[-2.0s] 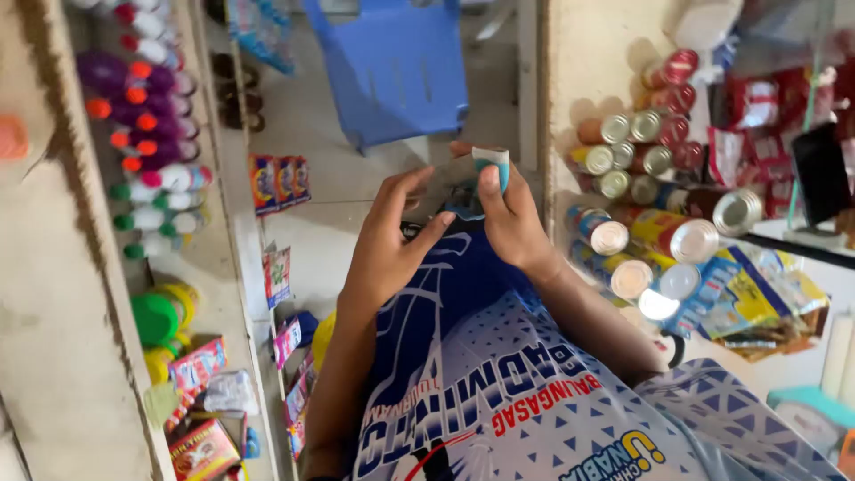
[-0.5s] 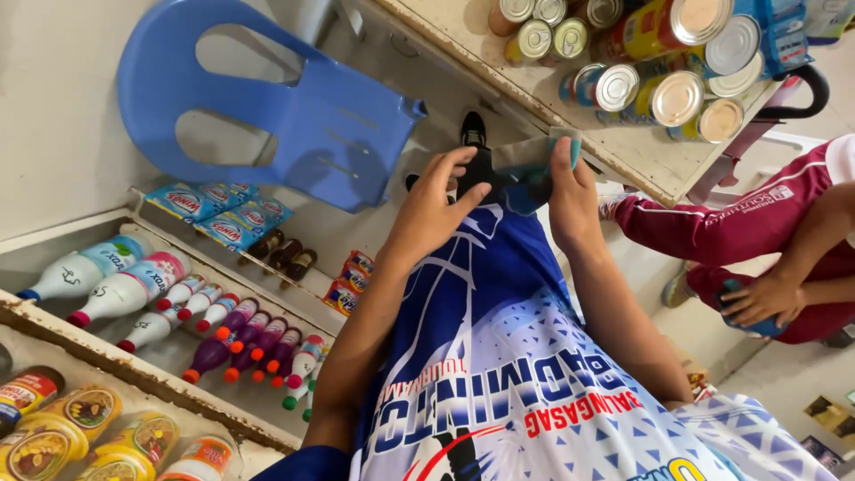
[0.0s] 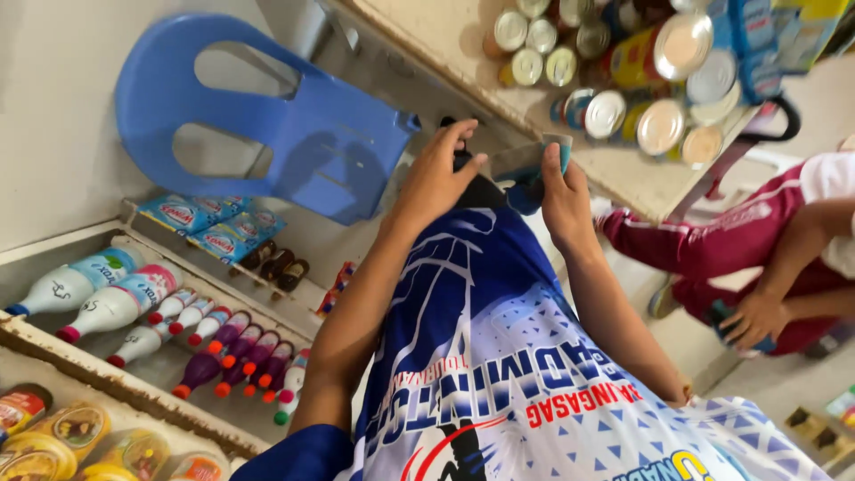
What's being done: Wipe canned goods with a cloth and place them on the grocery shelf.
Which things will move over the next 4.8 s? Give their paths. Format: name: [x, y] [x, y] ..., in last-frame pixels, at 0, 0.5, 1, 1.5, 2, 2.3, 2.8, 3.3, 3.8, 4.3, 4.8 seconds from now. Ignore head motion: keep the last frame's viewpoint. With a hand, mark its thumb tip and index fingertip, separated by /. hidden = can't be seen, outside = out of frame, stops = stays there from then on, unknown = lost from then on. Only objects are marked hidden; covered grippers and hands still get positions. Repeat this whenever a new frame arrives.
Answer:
teal and grey cloth: [529, 171] [568, 105] [584, 83] [555, 57] [378, 151] [331, 331] [275, 440] [254, 476] outside outside outside
orange and yellow Holiday beef loaf can: [505, 35] [505, 35] [501, 31] [464, 25] [341, 196] [285, 342] outside outside outside outside outside
left hand: [483, 159]/[473, 123] [494, 77]/[510, 23] [492, 57]/[520, 13] [476, 47]/[451, 4] [377, 199]/[297, 178] [320, 327]/[249, 333] outside outside outside outside outside
right hand: [547, 140]/[530, 176] [582, 68]/[563, 112] [594, 48]/[579, 96] [592, 17]/[565, 60] [394, 136]/[350, 120] [344, 350]/[291, 307] [266, 462]/[246, 422] outside/[235, 478] outside outside outside

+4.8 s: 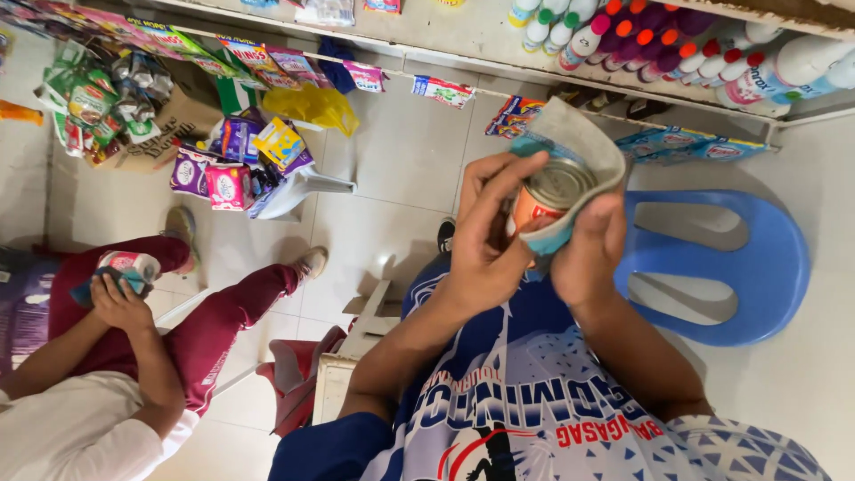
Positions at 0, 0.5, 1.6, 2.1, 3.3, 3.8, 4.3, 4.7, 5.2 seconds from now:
teal and grey cloth: [588, 167] [603, 164] [575, 202] [568, 208] [610, 164] [613, 167] [617, 220] [602, 198] [583, 201]
orange and yellow Holiday beef loaf can: [550, 198] [562, 195] [546, 202] [542, 220] [572, 205] [571, 205] [564, 206] [553, 209] [549, 218]
left hand: [562, 222]/[541, 151] [578, 222]/[560, 159] [576, 204]/[558, 148] [567, 210]/[566, 205] [579, 241]/[556, 156] [584, 250]/[558, 155] [585, 254]/[537, 154] [586, 240]/[554, 164] [577, 243]/[565, 172]
right hand: [601, 211]/[600, 149] [619, 208]/[612, 143] [573, 227]/[584, 178] [579, 217]/[557, 178] [592, 241]/[616, 177] [590, 245]/[595, 184] [604, 281]/[617, 202] [594, 257]/[593, 180] [583, 274]/[572, 199]

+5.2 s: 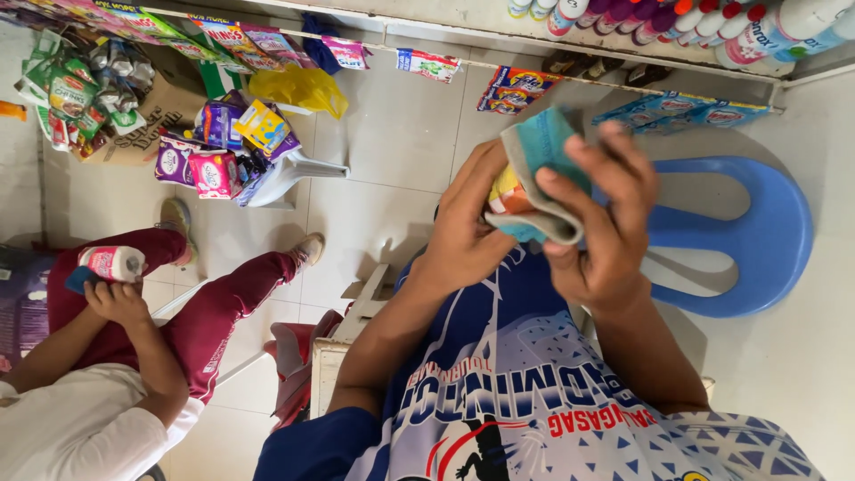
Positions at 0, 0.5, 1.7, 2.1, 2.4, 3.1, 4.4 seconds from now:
teal and grey cloth: [545, 171] [563, 178] [536, 190] [538, 195] [519, 207] [518, 208] [510, 203]
orange and yellow Holiday beef loaf can: [514, 191] [521, 187] [486, 132] [483, 138] [466, 133] [473, 139] [479, 146]
left hand: [543, 216]/[529, 141] [533, 224]/[536, 146] [456, 128]/[490, 112] [495, 142]/[449, 100] [470, 138]/[426, 100] [481, 145]/[434, 101] [528, 171]/[459, 100]
right hand: [545, 249]/[536, 170] [588, 209]/[561, 149] [525, 207]/[550, 141] [537, 202]/[549, 144] [523, 226]/[524, 163] [531, 229]/[533, 166] [518, 190]/[519, 131]

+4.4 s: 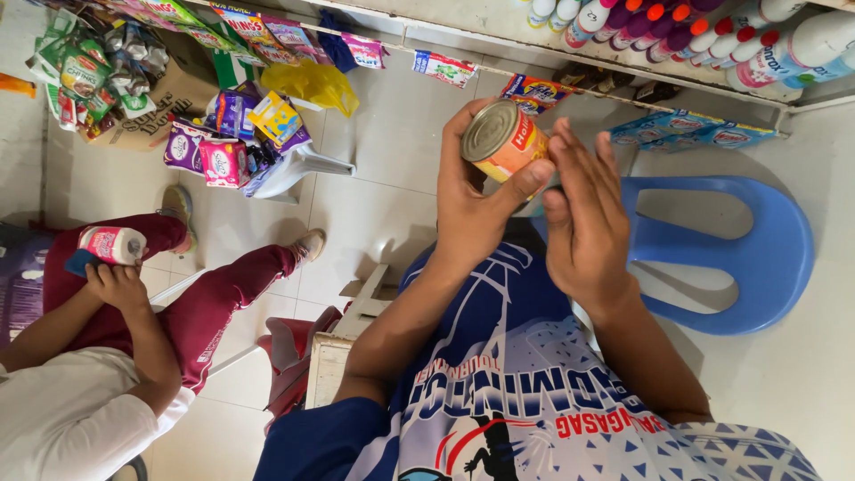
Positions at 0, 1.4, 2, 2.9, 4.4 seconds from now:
teal and grey cloth: [537, 203] [599, 207] [615, 186] [606, 215] [616, 162]
orange and yellow Holiday beef loaf can: [508, 147] [588, 161] [585, 182] [582, 182] [589, 171]
left hand: [556, 173]/[491, 101] [577, 188]/[567, 111] [587, 225]/[567, 134] [567, 207]/[557, 142] [568, 198]/[569, 141]
right hand: [546, 191]/[551, 134] [638, 184]/[622, 118] [638, 204]/[626, 112] [637, 193]/[628, 122] [634, 201]/[657, 126]

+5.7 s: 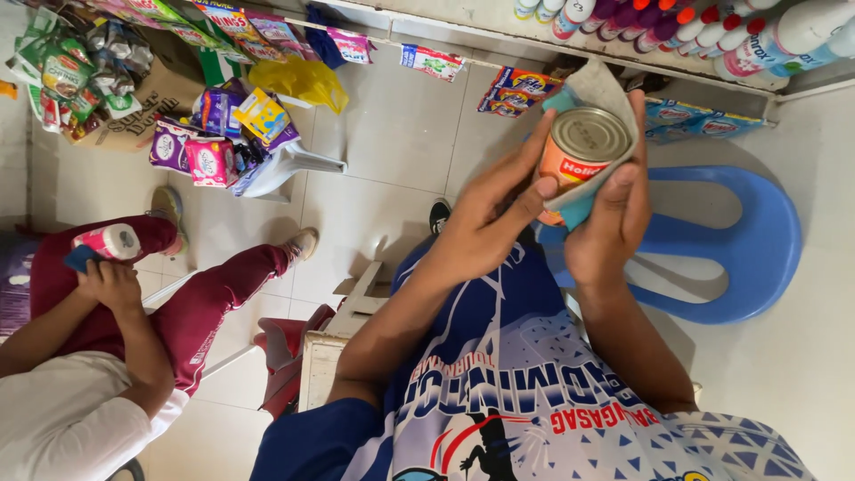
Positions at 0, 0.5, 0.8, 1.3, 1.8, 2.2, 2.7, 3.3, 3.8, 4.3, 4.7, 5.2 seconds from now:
teal and grey cloth: [594, 167] [581, 143] [564, 170] [567, 162] [556, 178] [517, 150] [360, 101] [356, 185] [443, 204] [487, 211] [487, 221] [496, 216]
orange and yellow Holiday beef loaf can: [581, 158] [553, 176] [535, 169] [536, 171] [538, 168] [494, 143] [353, 106] [358, 188] [439, 208] [480, 221] [477, 224] [483, 213]
left hand: [553, 191]/[555, 119] [563, 221]/[535, 130] [552, 215]/[524, 129] [540, 217]/[519, 126] [527, 210]/[519, 119] [490, 190]/[482, 123] [380, 138]/[341, 109] [376, 196]/[361, 194] [451, 212]/[424, 215] [498, 218]/[468, 216] [488, 224]/[455, 229] [497, 210]/[461, 219]
right hand: [632, 171]/[634, 101] [600, 184]/[614, 113] [562, 197]/[590, 128] [581, 182]/[583, 114] [590, 170]/[575, 103] [541, 134]/[526, 69] [356, 70]/[328, 51] [357, 184]/[338, 167] [442, 196]/[420, 187] [494, 215]/[470, 202] [492, 210]/[468, 194] [498, 213]/[476, 193]

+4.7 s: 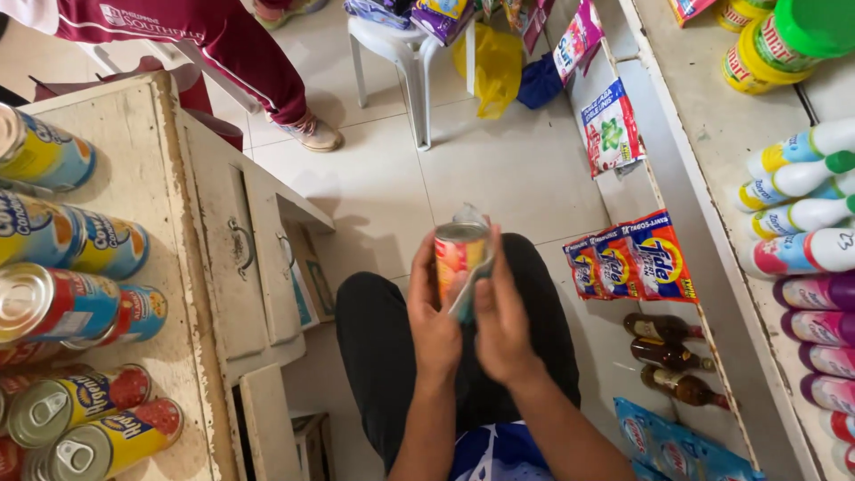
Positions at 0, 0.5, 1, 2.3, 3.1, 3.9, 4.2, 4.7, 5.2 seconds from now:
teal and grey cloth: [474, 274] [493, 279] [487, 299] [492, 288] [483, 292] [487, 289] [500, 280] [488, 296] [487, 295]
orange and yellow Holiday beef loaf can: [461, 261] [486, 258] [477, 284] [482, 272] [471, 278] [473, 281] [483, 278] [475, 275] [476, 273]
left hand: [468, 279]/[434, 234] [500, 281]/[456, 232] [486, 304]/[448, 262] [486, 290]/[456, 246] [475, 282]/[457, 248] [483, 294]/[459, 249] [493, 306]/[461, 245] [470, 296]/[452, 245] [471, 298]/[449, 247]
right hand: [500, 268]/[502, 222] [501, 279]/[514, 226] [497, 298]/[511, 242] [503, 281]/[513, 232] [492, 288]/[498, 239] [493, 287]/[497, 238] [513, 282]/[512, 235] [503, 280]/[499, 237] [502, 287]/[505, 238]

